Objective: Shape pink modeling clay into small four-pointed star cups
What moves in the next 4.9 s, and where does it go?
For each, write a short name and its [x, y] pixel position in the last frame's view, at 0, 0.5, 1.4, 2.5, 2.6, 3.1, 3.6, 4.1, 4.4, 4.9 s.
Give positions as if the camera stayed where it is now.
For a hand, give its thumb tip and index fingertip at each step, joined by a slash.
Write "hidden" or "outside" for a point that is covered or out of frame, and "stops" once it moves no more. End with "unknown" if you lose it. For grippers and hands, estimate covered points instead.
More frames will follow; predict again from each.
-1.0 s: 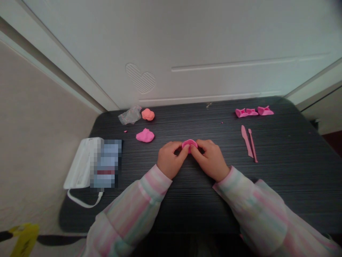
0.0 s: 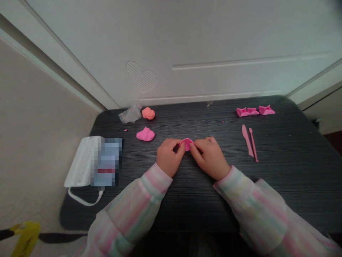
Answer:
right hand: [190, 146]/[194, 155] [191, 144]/[191, 146] [190, 145]/[190, 143] [192, 145]/[189, 144] [192, 145]/[190, 144] [192, 145]/[189, 145] [192, 145]/[189, 145] [191, 145]/[188, 144] [191, 145]/[187, 144] [190, 146]/[185, 145]

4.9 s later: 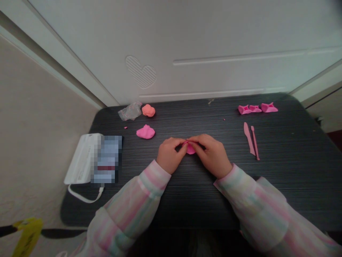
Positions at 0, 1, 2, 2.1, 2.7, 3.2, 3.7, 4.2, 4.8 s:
right hand: [191, 144]/[186, 143] [188, 144]/[189, 143] [189, 148]/[191, 150] [189, 148]/[191, 150] [189, 146]/[187, 146] [191, 143]/[190, 144] [192, 143]/[191, 143] [190, 143]/[191, 139] [188, 145]/[189, 141]

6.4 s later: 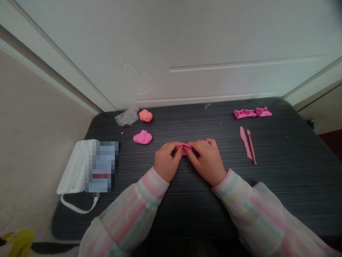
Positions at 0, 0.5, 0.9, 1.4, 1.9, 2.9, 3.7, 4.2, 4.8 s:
right hand: [186, 149]/[185, 149] [187, 148]/[188, 151] [188, 148]/[191, 154] [189, 149]/[192, 155] [188, 149]/[189, 155] [188, 148]/[191, 157] [186, 149]/[188, 150] [189, 147]/[187, 147] [188, 148]/[186, 148]

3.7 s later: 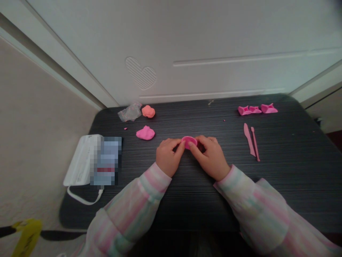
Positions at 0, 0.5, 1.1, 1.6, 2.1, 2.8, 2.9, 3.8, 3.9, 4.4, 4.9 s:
right hand: [189, 145]/[191, 146] [191, 142]/[190, 143] [191, 144]/[188, 144] [191, 144]/[188, 143] [190, 146]/[190, 145] [191, 145]/[189, 145] [191, 145]/[189, 144] [191, 145]/[191, 145] [191, 144]/[191, 141] [191, 144]/[190, 139] [190, 144]/[189, 139]

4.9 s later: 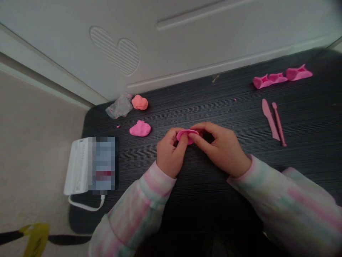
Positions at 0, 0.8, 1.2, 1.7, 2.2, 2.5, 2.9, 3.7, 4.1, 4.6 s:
flat pink clay disc: [188, 136] [191, 136] [191, 135] [192, 136] [187, 146] [181, 143] [185, 145] [180, 149] stops
left hand: [187, 135]/[190, 133] [188, 135]/[191, 132] [188, 135]/[188, 133] [187, 135]/[188, 135] [168, 126]/[190, 125] [164, 124]/[182, 123] [168, 124]/[183, 120] [165, 121]/[188, 115] [159, 118]/[185, 111] [161, 117]/[188, 114]
right hand: [193, 136]/[191, 130] [194, 135]/[191, 133] [194, 136]/[191, 130] [193, 136]/[190, 133] [188, 144]/[187, 145] [186, 144]/[195, 123] [183, 145]/[190, 124] [182, 148]/[191, 126] [175, 146]/[176, 125] [177, 145]/[176, 129]

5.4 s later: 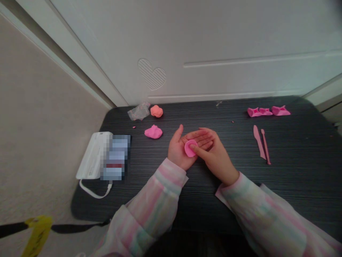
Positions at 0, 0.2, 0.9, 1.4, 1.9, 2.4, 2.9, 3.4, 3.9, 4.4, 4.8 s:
left hand: [182, 127]/[204, 129] [184, 127]/[205, 129] [180, 127]/[198, 126] [181, 128]/[205, 132] [183, 128]/[204, 129] [177, 127]/[193, 125] [180, 128]/[198, 129] [180, 128]/[195, 126] [181, 129]/[197, 129] [173, 127]/[191, 126] [175, 127]/[194, 127]
right hand: [191, 146]/[198, 131] [192, 146]/[202, 125] [191, 149]/[194, 141] [188, 149]/[187, 140] [193, 148]/[194, 139] [191, 147]/[195, 144] [187, 147]/[188, 137] [194, 147]/[197, 141] [189, 149]/[194, 162] [191, 146]/[187, 143] [186, 150]/[183, 145]

